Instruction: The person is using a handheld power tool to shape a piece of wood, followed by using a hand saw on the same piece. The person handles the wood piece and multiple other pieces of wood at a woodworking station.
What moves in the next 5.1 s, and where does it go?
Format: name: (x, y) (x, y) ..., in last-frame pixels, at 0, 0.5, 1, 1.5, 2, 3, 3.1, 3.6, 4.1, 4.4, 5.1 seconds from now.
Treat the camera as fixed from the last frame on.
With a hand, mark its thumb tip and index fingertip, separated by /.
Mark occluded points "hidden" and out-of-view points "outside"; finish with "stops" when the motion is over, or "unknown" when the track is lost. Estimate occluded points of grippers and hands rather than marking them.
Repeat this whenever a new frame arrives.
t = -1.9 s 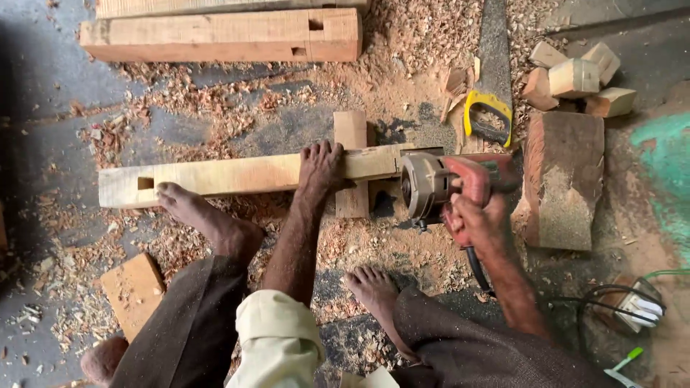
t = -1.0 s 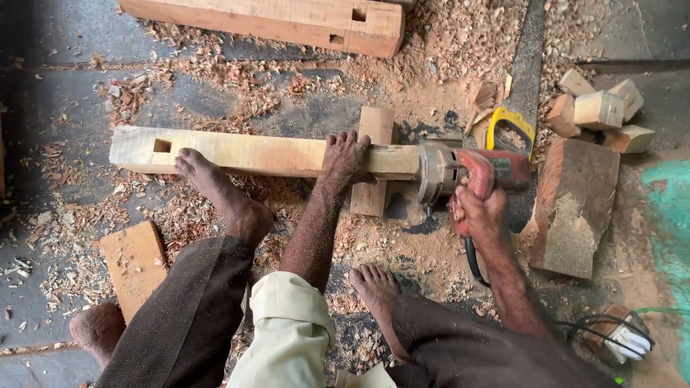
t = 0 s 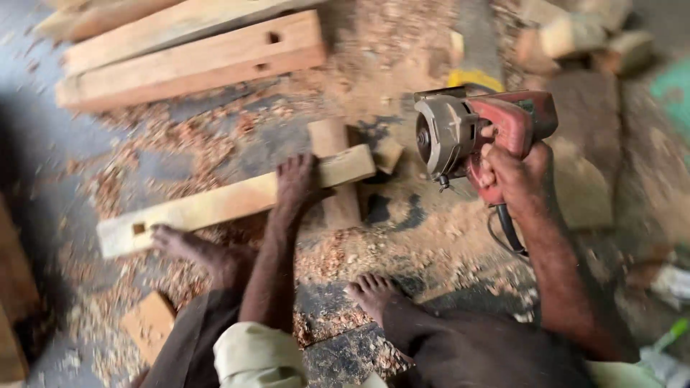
red handheld circular saw: (485, 135) (605, 190) (605, 169) (587, 171) (539, 157) stops
pale yellowish mortised beam: (237, 200) (262, 204) (278, 221) (241, 242) (216, 260) (25, 164) outside (168, 67) (134, 7) stops
small wooden offcut: (388, 155) (388, 155) (388, 155) (388, 155) (365, 163) (489, 13) stops
left hand: (333, 195)/(315, 158) (328, 198)/(318, 165) (363, 232)/(333, 190) (391, 216)/(389, 193) (227, 267)/(217, 242) (140, 192)/(77, 174) (5, 176)/(9, 149) (126, 85)/(176, 90) (39, 281)/(10, 294) (11, 358)/outside (329, 285)/(322, 276)
right hand: (485, 145)/(484, 133) (630, 186)/(629, 173) (611, 178)/(612, 167) (602, 180)/(615, 168) (371, 184)/(377, 142) (354, 189)/(358, 157) (330, 190)/(331, 152) (353, 97)/(326, 36) (295, 131)/(277, 105) (316, 150)/(305, 125) (427, 163)/(429, 140)

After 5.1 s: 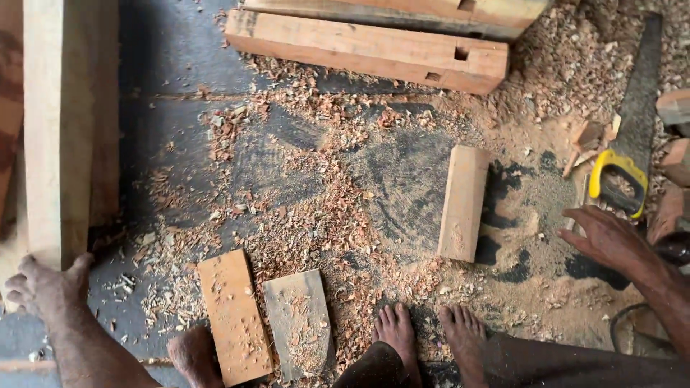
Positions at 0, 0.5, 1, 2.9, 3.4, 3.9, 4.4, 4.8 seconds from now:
red handheld circular saw: (677, 250) (677, 250) (677, 250) (677, 250) (677, 250) (667, 261) (652, 278) (635, 268)
tapered mortised beam: (57, 129) (141, 112) (343, 182) (436, 208) (411, 185) (396, 170) (379, 175) (379, 171)
left hand: (405, 318)/(395, 306) (251, 253)/(233, 249) (457, 286)/(448, 275) (324, 240)/(298, 189) (469, 205)/(464, 147) (478, 204)/(485, 149) (483, 217)/(488, 154) (490, 213)/(496, 153)
right hand: (562, 234)/(566, 212) (498, 224)/(493, 205) (474, 265)/(454, 266) outside unknown

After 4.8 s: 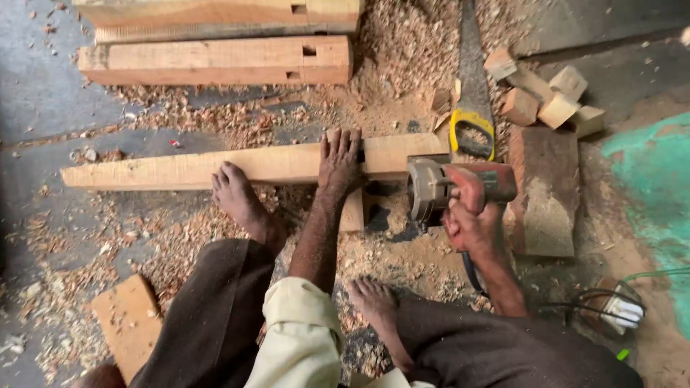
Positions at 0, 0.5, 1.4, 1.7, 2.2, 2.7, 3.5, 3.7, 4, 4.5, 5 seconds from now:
red handheld circular saw: (460, 191) (457, 182) (449, 140) (451, 101) (491, 157) (460, 188) (448, 152) (446, 136) (443, 93) (491, 150) (458, 197)
tapered mortised beam: (257, 166) (254, 168) (253, 167) (262, 170) (270, 168) (255, 177) (249, 177) (247, 172) (253, 173) (264, 166) (251, 178)
left hand: (370, 184)/(357, 130) (366, 182)/(354, 133) (359, 175)/(354, 134) (360, 173)/(354, 135) (366, 183)/(349, 144) (367, 189)/(348, 138) (362, 182)/(347, 137) (361, 180)/(346, 134) (362, 181)/(345, 133) (355, 186)/(347, 154) (365, 194)/(345, 149)
right hand: (454, 205)/(452, 191) (449, 196)/(447, 177) (439, 149)/(438, 146) (444, 105)/(443, 82) (502, 160)/(500, 148) (458, 202)/(458, 192) (443, 164)/(442, 157) (439, 147)/(437, 129) (440, 97)/(436, 75) (502, 158)/(498, 140) (459, 211)/(457, 196)

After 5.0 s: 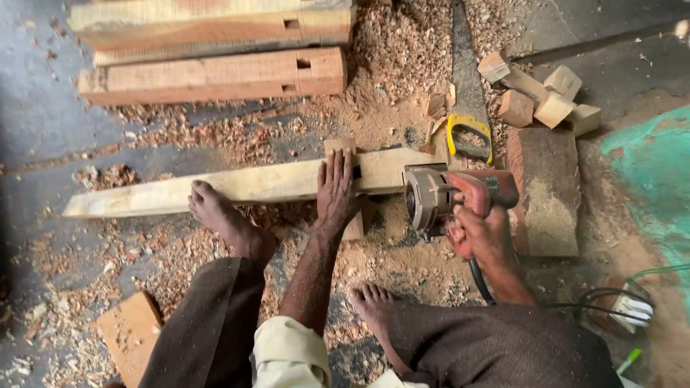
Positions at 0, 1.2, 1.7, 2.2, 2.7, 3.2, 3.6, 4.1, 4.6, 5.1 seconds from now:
red handheld circular saw: (459, 198) (438, 142) (478, 121) (476, 196) (451, 207) (448, 181) (436, 130) (553, 171) (558, 196) (563, 181)
tapered mortised beam: (253, 184) (248, 188) (257, 176) (260, 192) (251, 199) (250, 197) (252, 193) (263, 190) (262, 197) (272, 187)
left hand: (367, 197)/(346, 153) (373, 192)/(349, 152) (359, 177)/(348, 142) (367, 209)/(351, 152) (370, 213)/(354, 156) (375, 211)/(357, 159) (372, 208)/(353, 158) (363, 209)/(350, 159) (356, 209)/(338, 157) (362, 229)/(314, 209)
right hand: (461, 212)/(458, 197) (436, 150)/(434, 131) (485, 124)/(481, 103) (480, 204)/(475, 191) (450, 220)/(450, 205) (449, 195)/(448, 191) (436, 137)/(432, 116) (563, 172)/(564, 154) (558, 194)/(556, 177) (532, 180)/(556, 161)

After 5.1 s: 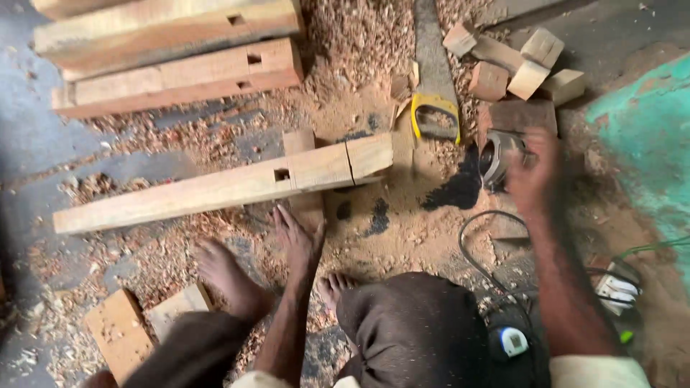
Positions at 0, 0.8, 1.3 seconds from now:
tapered mortised beam: (226, 190) (226, 190) (263, 163)
yellow-handled hand saw: (432, 75) (424, 73) (453, 42)
short wooden support block: (304, 189) (350, 179) (364, 172)
left hand: (326, 219)/(277, 202) (359, 207)/(321, 192) (358, 185)/(333, 140)
right hand: (497, 159)/(522, 136) (422, 131)/(422, 109) (454, 90)/(465, 76)

